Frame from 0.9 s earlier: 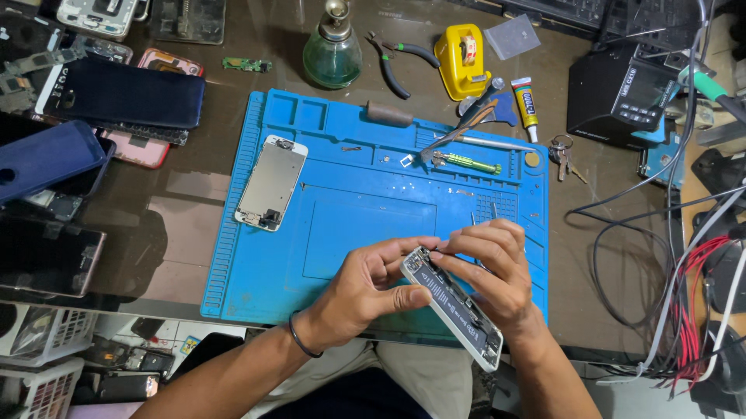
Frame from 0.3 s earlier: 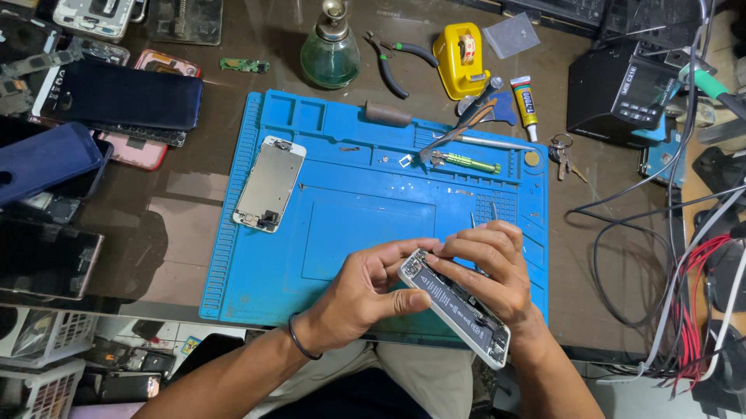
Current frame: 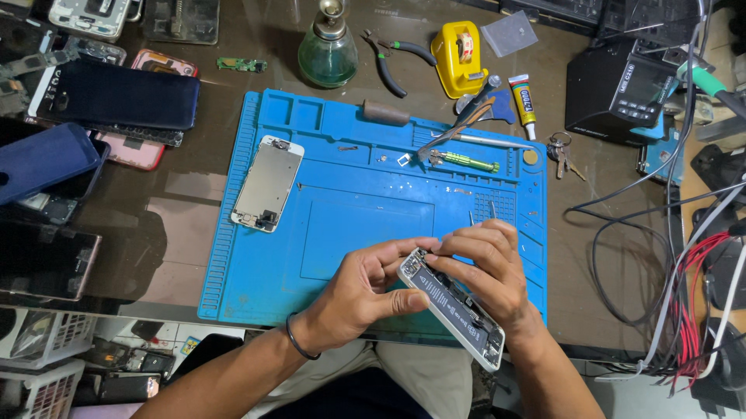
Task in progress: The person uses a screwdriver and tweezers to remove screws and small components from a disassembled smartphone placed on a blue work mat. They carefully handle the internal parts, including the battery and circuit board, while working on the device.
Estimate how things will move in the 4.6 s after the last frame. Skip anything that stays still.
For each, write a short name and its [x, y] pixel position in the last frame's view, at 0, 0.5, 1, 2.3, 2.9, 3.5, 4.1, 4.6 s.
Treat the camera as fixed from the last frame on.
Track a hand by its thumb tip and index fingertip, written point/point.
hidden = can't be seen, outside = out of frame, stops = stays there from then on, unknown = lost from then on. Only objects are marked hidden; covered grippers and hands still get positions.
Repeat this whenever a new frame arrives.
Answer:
opened smartphone body with exposed battery: [451, 308] [455, 310] [454, 312] [457, 317] [440, 313] [367, 256] [376, 254] [374, 249]
left hand: [426, 306]/[441, 249] [429, 312]/[441, 249] [429, 312]/[440, 248] [431, 327]/[448, 251] [414, 334]/[430, 259] [354, 289]/[342, 227] [359, 288]/[347, 232] [353, 284]/[345, 227]
right hand: [444, 274]/[431, 262] [443, 282]/[432, 262] [440, 283]/[434, 260] [450, 281]/[440, 266] [449, 273]/[439, 262] outside [308, 291]/[300, 274] [334, 274]/[327, 255]

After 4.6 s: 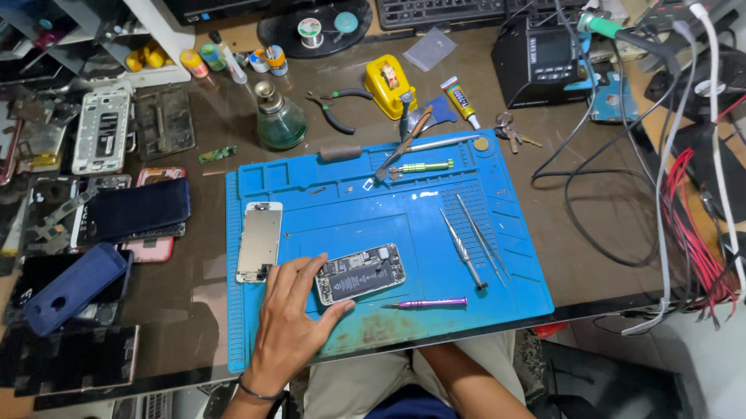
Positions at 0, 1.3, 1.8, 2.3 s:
left hand: [350, 310]/[327, 263] [394, 301]/[365, 262] outside [335, 320]/[317, 268]
right hand: [356, 310]/[345, 294] [370, 319]/[360, 300] [351, 384]/[339, 362] outside/[381, 406]

